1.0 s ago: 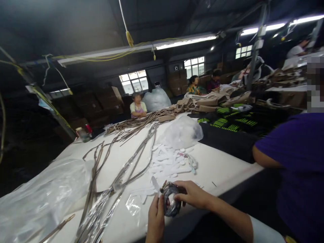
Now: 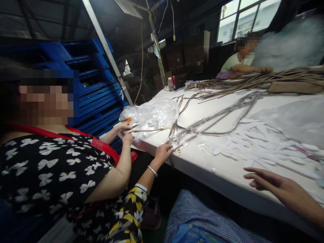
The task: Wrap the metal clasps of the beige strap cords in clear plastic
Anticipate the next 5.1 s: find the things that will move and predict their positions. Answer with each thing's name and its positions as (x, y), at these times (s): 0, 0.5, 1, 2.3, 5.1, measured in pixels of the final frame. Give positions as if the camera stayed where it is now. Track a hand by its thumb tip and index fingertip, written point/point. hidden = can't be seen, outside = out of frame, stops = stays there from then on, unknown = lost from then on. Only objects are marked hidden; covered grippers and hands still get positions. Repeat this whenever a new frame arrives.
beige strap in clear plastic sleeve: (210, 118) (210, 118) (210, 118) (209, 122) (266, 142)
beige strap in clear plastic sleeve: (225, 133) (222, 134) (225, 133) (232, 127) (235, 127)
left hand: (174, 150)/(173, 148) (177, 149)/(177, 149) (185, 152)/(187, 155) (185, 140)/(188, 143) (247, 126)/(273, 148)
right hand: (257, 177)/(247, 171) (232, 172)/(227, 168) (209, 159)/(205, 157) (206, 141)/(202, 144) unknown

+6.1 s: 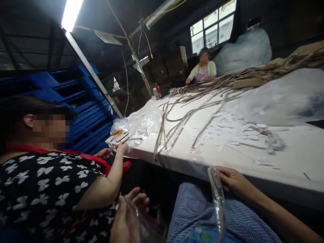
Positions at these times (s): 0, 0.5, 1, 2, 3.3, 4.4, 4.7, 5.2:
beige strap in clear plastic sleeve: (218, 199) (186, 194) (186, 196) (187, 199) (181, 190) (181, 180) (177, 196) (177, 200)
left hand: (122, 194)/(135, 191) (185, 199)/(188, 185) (178, 192)/(183, 185) (178, 191)/(183, 185) (177, 195)/(182, 203) (183, 202)/(190, 209) (168, 192)/(173, 204) (180, 204)/(180, 193)
right hand: (212, 172)/(215, 182) (186, 193)/(187, 206) (190, 200)/(191, 208) (192, 202)/(194, 217) (189, 188)/(183, 186) (182, 173)/(176, 163) (185, 206)/(185, 204) (177, 198)/(175, 208)

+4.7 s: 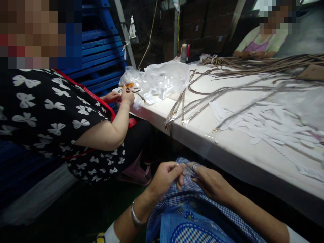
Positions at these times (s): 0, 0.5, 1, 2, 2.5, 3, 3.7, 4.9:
beige strap in clear plastic sleeve: (189, 169) (190, 173) (201, 156) (192, 178) (194, 175) (207, 161) (200, 169) (208, 187)
left hand: (184, 163)/(185, 175) (189, 176)/(191, 167) (191, 175)/(193, 186) (179, 161)/(175, 173) (174, 155)/(176, 152) (192, 170)/(197, 173) (194, 173)/(191, 186) (183, 154)/(189, 151)
right hand: (195, 180)/(193, 178) (197, 173)/(191, 181) (204, 158)/(197, 147) (193, 180)/(199, 195) (196, 178)/(198, 191) (223, 160)/(202, 155) (198, 179)/(199, 183) (213, 190)/(202, 195)

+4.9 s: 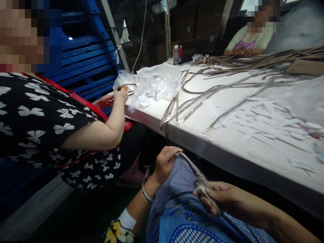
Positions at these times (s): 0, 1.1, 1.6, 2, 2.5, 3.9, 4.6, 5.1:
beige strap in clear plastic sleeve: (201, 186) (218, 145) (207, 149) (195, 178) (196, 166) (186, 177) (195, 195) (204, 150)
left hand: (177, 154)/(183, 151) (199, 166)/(204, 166) (204, 177)/(209, 188) (184, 170)/(195, 161) (172, 179)/(171, 156) (187, 183)/(184, 186) (185, 190)/(192, 177) (191, 179)/(194, 191)
right hand: (206, 189)/(197, 195) (229, 150)/(218, 137) (212, 151)/(205, 143) (198, 192)/(190, 184) (206, 172)/(194, 172) (192, 186)/(189, 186) (203, 191)/(196, 197) (198, 158)/(198, 152)

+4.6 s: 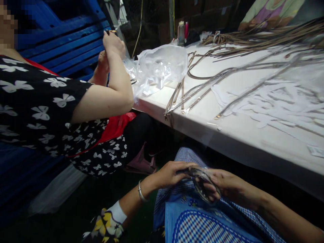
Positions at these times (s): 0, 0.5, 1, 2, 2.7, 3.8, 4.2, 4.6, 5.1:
beige strap in clear plastic sleeve: (202, 182) (213, 139) (198, 160) (252, 124) (250, 123) (246, 126) (246, 127) (246, 124) (243, 123)
left hand: (192, 178)/(198, 165) (198, 167)/(200, 178) (201, 166)/(198, 177) (253, 116)/(258, 119) (245, 117)/(254, 115) (245, 126)/(250, 123) (243, 130)/(250, 126) (244, 132)/(245, 128) (238, 131)/(241, 128)
right hand: (212, 179)/(203, 185) (207, 147)/(207, 140) (201, 177)/(197, 162) (266, 125)/(254, 120) (261, 131)/(260, 132) (257, 132)/(247, 123) (252, 135)/(246, 123) (257, 137)/(253, 134) (247, 135)/(242, 135)

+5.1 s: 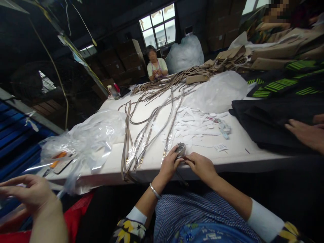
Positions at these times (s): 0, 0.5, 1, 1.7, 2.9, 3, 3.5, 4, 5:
beige strap in clear plastic sleeve: (181, 151) (181, 152) (181, 154) (180, 155) (181, 155) (181, 155) (181, 154) (183, 157) outside
left hand: (182, 159)/(182, 156) (181, 160)/(184, 153) (183, 165)/(184, 156) (183, 164)/(182, 154) (180, 163)/(182, 154) (180, 162)/(182, 152) (182, 163)/(181, 152) (172, 164)/(174, 151) outside
right hand: (187, 160)/(185, 160) (188, 156)/(180, 155) (189, 158)/(181, 156) (185, 157)/(183, 158) (189, 150)/(182, 150) (187, 151)/(182, 150) (187, 157)/(180, 147) (193, 152)/(188, 149) (174, 228)/(181, 228)

